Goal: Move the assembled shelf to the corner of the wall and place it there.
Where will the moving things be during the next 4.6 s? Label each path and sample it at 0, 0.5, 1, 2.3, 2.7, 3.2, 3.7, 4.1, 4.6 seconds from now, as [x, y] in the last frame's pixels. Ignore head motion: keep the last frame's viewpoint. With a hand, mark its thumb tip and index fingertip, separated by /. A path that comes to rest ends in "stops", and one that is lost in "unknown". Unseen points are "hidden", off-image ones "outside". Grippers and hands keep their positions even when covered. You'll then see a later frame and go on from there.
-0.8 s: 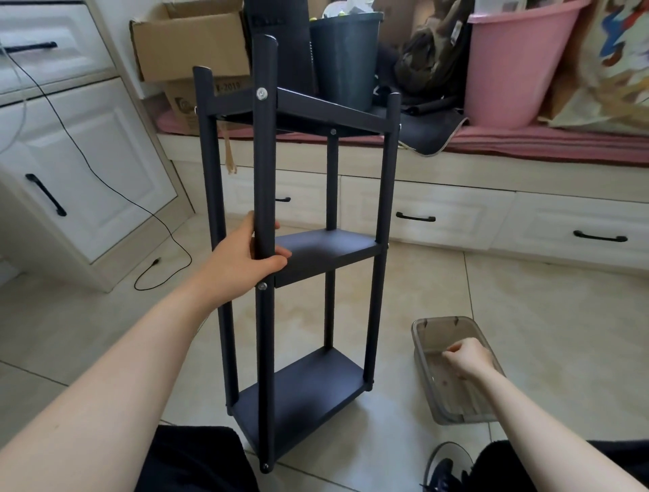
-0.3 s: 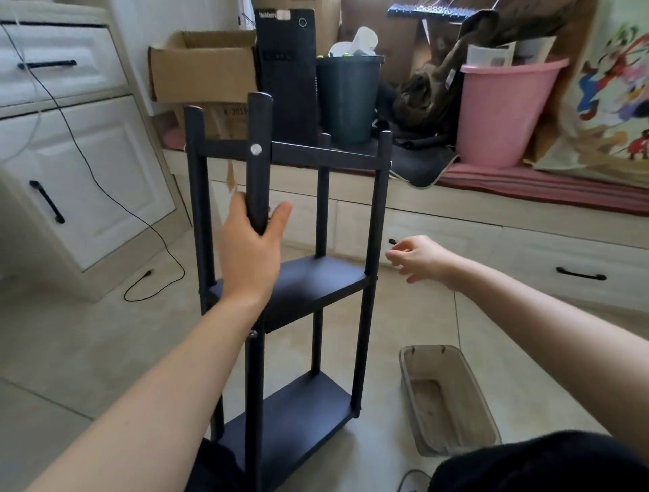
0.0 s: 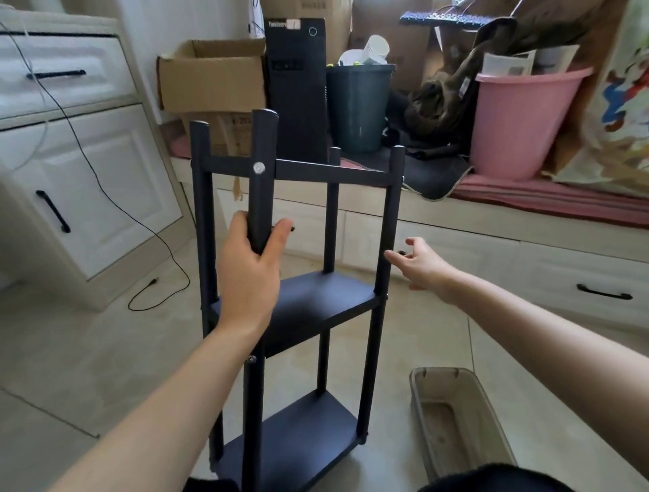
black three-tier shelf: [299, 304] [294, 251] [286, 116] hidden hidden hidden hidden outside outside
left hand: [287, 216]/[276, 235] [257, 173]/[244, 196] [226, 33]/[212, 81] unknown
right hand: [384, 249]/[404, 240] [364, 198]/[363, 201] [377, 99]/[381, 98] unknown

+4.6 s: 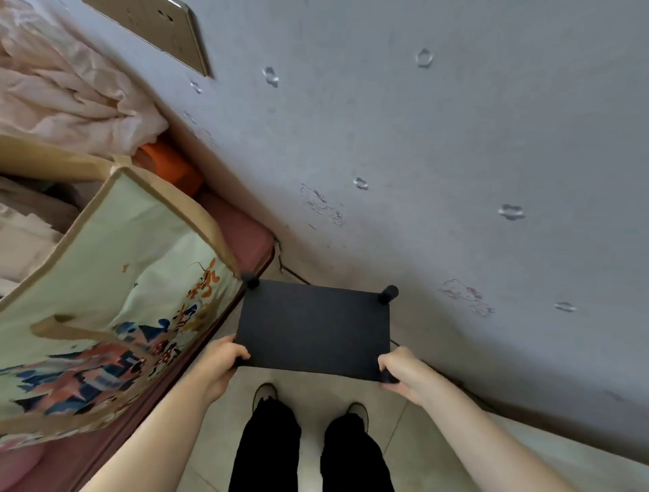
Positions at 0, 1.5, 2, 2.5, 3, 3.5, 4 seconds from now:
black three-tier shelf: [315, 333] [293, 311] [298, 303] [304, 286] stops
left hand: [244, 362]/[253, 341] [254, 285]/[248, 281] [268, 262]/[260, 265] [280, 243]/[271, 243] [275, 249]/[263, 242] [276, 249]/[264, 241] [269, 259]/[261, 246]
right hand: [382, 375]/[379, 364] [340, 309]/[341, 314] [350, 290]/[345, 306] [349, 280]/[347, 299] [343, 301]/[349, 297] [345, 303]/[349, 298] [347, 308]/[353, 307]

